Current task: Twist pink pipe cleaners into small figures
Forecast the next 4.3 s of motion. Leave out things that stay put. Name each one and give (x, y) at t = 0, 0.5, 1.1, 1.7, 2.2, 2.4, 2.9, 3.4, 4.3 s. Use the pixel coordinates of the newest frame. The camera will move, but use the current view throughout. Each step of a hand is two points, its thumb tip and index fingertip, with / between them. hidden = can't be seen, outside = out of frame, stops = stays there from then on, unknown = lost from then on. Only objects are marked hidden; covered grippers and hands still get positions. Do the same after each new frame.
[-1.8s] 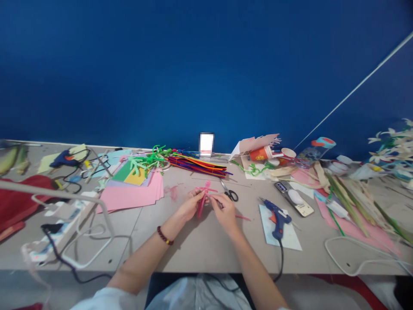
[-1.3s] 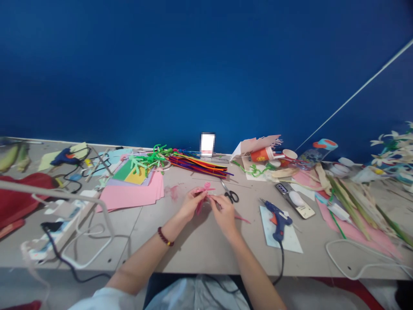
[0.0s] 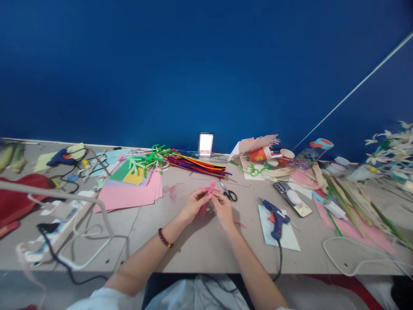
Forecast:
right hand: (211, 195)/(209, 194) (212, 197)/(208, 196) (213, 197)/(208, 195) (211, 196)/(210, 197) (216, 194)/(216, 188) (213, 196)/(214, 186) (212, 197)/(212, 199) stops

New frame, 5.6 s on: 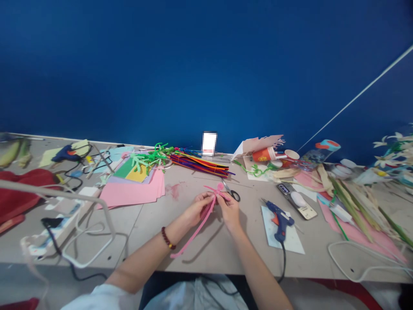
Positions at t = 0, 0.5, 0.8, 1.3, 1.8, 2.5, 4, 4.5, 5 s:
pink pipe cleaner figure: (214, 196) (214, 197) (215, 197) (214, 194) (212, 195) (217, 194) (206, 195) (209, 197) (209, 197)
left hand: (216, 197)/(215, 197) (216, 197)/(215, 198) (217, 199)/(217, 197) (213, 195)/(212, 197) (213, 195)/(211, 198) (216, 197)/(213, 195) (209, 191)/(209, 196) (212, 194)/(210, 192) (210, 191)/(211, 192)

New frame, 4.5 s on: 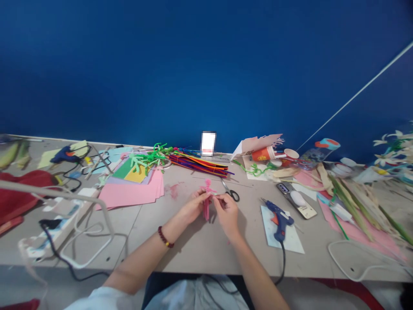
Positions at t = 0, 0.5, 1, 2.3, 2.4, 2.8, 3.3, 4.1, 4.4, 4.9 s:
pink pipe cleaner figure: (207, 197) (208, 197) (211, 198) (212, 197) (212, 198) (216, 194) (209, 195) stops
left hand: (211, 194)/(208, 193) (208, 191)/(209, 192) (211, 194)/(215, 198) (211, 195)/(212, 195) (211, 195)/(213, 196) (210, 192)/(212, 192) (211, 193)/(210, 194) (211, 195)/(213, 198) (210, 194)/(214, 195) (210, 192)/(210, 194)

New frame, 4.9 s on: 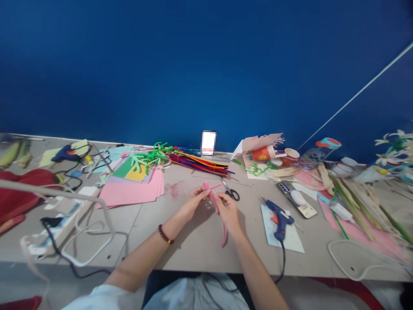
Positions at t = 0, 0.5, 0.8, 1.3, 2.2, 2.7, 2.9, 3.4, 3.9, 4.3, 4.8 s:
pink pipe cleaner figure: (211, 195) (211, 197) (218, 192) (207, 195) (213, 196) (218, 191) (214, 195) (206, 194) (202, 193) (206, 194) (211, 195)
left hand: (210, 191)/(210, 193) (210, 193)/(210, 193) (202, 181)/(208, 190) (211, 194)/(208, 198) (211, 195)/(209, 191) (213, 196)/(208, 193) (214, 196)/(211, 196) (206, 187)/(207, 192) (204, 185)/(203, 187) (207, 188)/(206, 191) (211, 192)/(213, 193)
right hand: (215, 195)/(213, 197) (213, 198)/(212, 200) (220, 196)/(217, 195) (215, 200)/(210, 199) (215, 197)/(216, 201) (221, 200)/(216, 194) (217, 201)/(212, 198) (214, 200)/(213, 201) (210, 205)/(206, 195) (206, 206)/(206, 202) (217, 194)/(215, 195)

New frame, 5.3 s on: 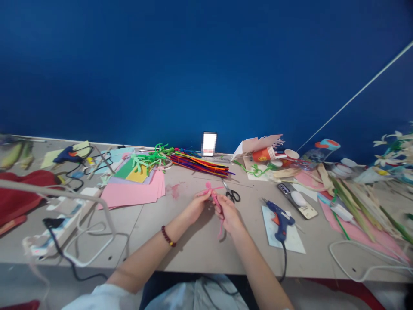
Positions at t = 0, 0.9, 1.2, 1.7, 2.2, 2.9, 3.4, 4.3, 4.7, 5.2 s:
pink pipe cleaner figure: (214, 196) (209, 195) (211, 197) (221, 192) (209, 193) (212, 197) (217, 192) (211, 197) (210, 198) (215, 196)
right hand: (216, 195)/(215, 198) (216, 200)/(210, 199) (214, 198)/(213, 200) (225, 195)/(223, 195) (217, 201)/(211, 196) (213, 200)/(212, 203) (222, 197)/(218, 195) (212, 200)/(211, 207) (212, 198)/(209, 203) (217, 198)/(214, 198)

